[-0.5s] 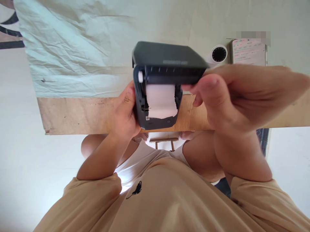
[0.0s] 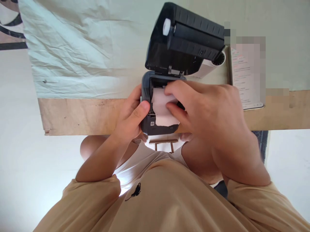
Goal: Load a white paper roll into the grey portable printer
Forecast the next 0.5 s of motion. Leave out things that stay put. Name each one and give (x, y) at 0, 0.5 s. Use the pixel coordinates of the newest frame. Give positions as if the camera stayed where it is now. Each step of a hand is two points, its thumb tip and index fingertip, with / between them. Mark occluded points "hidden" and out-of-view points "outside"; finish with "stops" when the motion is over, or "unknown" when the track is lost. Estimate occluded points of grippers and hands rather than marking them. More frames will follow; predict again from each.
white paper roll: (164, 103) (221, 62)
right hand: (172, 100)/(173, 99) (216, 73)/(203, 71)

